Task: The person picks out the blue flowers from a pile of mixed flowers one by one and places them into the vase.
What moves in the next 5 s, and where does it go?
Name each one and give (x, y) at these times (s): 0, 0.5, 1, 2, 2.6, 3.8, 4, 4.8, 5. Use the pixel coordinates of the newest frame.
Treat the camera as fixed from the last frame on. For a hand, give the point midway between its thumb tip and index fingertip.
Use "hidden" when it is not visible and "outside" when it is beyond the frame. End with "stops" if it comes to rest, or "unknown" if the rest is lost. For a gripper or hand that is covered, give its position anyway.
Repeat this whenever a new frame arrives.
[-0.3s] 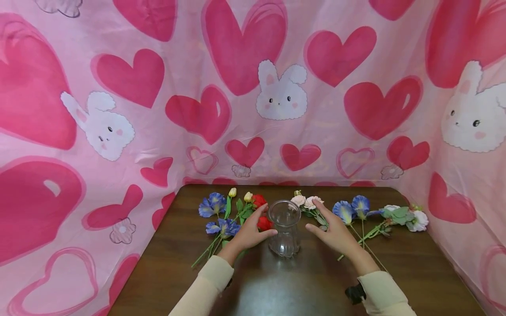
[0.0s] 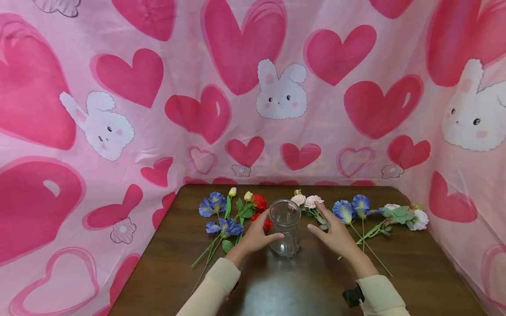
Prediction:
blue artificial iris: (361, 209) (361, 209) (361, 209) (361, 209) (361, 209) (359, 207) (358, 207) (360, 193) (360, 188)
right hand: (313, 215) (319, 218) (333, 218) (374, 230) (369, 249) (365, 263) (366, 263) (371, 249) (370, 245)

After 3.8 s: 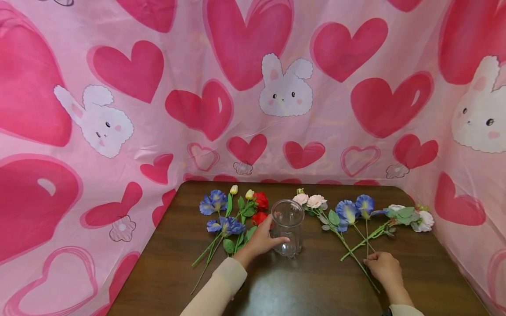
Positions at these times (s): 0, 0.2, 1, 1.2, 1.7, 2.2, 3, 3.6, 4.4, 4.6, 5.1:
blue artificial iris: (365, 210) (365, 209) (368, 195) (368, 190) (364, 179) (358, 172) (345, 160) (323, 155) (289, 167) (284, 168) (281, 171)
left hand: (286, 229) (286, 228) (286, 227) (286, 227) (286, 227) (286, 227) (277, 219) (280, 197) (292, 186) stops
right hand: (369, 265) (370, 265) (376, 251) (375, 247) (365, 237) (354, 232) (341, 223) (322, 219) (298, 228) (295, 230) (293, 232)

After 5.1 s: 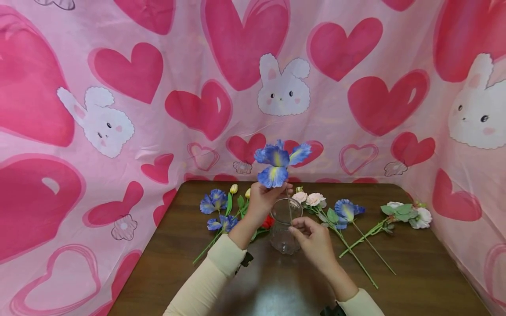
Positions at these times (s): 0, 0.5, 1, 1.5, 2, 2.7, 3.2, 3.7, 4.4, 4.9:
blue artificial iris: (277, 169) (273, 159) (268, 148) (283, 164) (291, 180) (304, 190) (304, 193) (301, 192) (304, 197) (304, 198)
left hand: (287, 183) (281, 171) (274, 161) (281, 178) (288, 187) (299, 202) (297, 207) stops
right hand: (291, 229) (296, 225) (303, 219) (295, 223) (289, 226) stops

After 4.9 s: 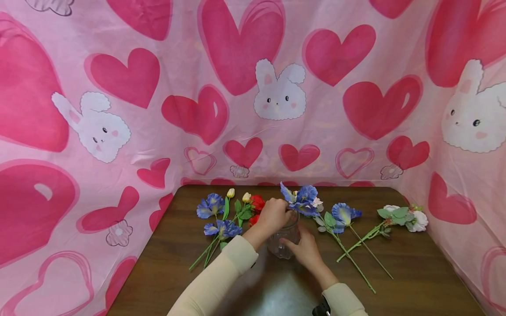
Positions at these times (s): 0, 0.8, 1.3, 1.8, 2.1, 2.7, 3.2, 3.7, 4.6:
left hand: (292, 214) (286, 214) (281, 207) (273, 202) (274, 215) (281, 224) stops
right hand: (287, 231) (288, 230) (288, 230) (288, 230) (288, 230) (287, 231) (287, 231) (287, 230) (332, 223)

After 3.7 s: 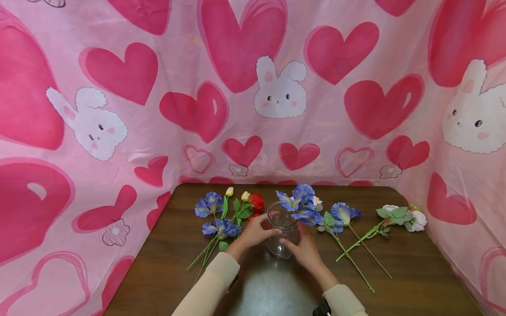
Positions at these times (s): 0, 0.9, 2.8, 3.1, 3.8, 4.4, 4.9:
blue artificial iris: (343, 216) (343, 216) hidden hidden (351, 210) (361, 191) (362, 171)
right hand: (287, 230) (332, 223) unknown

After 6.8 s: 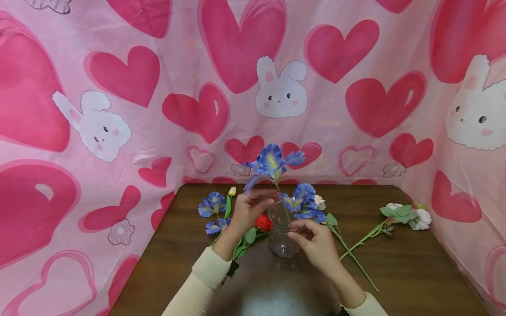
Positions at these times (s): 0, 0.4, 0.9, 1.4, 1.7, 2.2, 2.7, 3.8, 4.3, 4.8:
blue artificial iris: (272, 169) (265, 174) (261, 172) (248, 159) (246, 158) (256, 169) (263, 176) (273, 181) (277, 183) (280, 186)
left hand: (274, 198) (276, 199) (272, 196) (260, 180) (258, 176) (266, 185) (272, 191) (279, 199) (281, 202) (282, 203)
right hand: (291, 233) (284, 236) (281, 239) (290, 242) (295, 238) (292, 227) stops

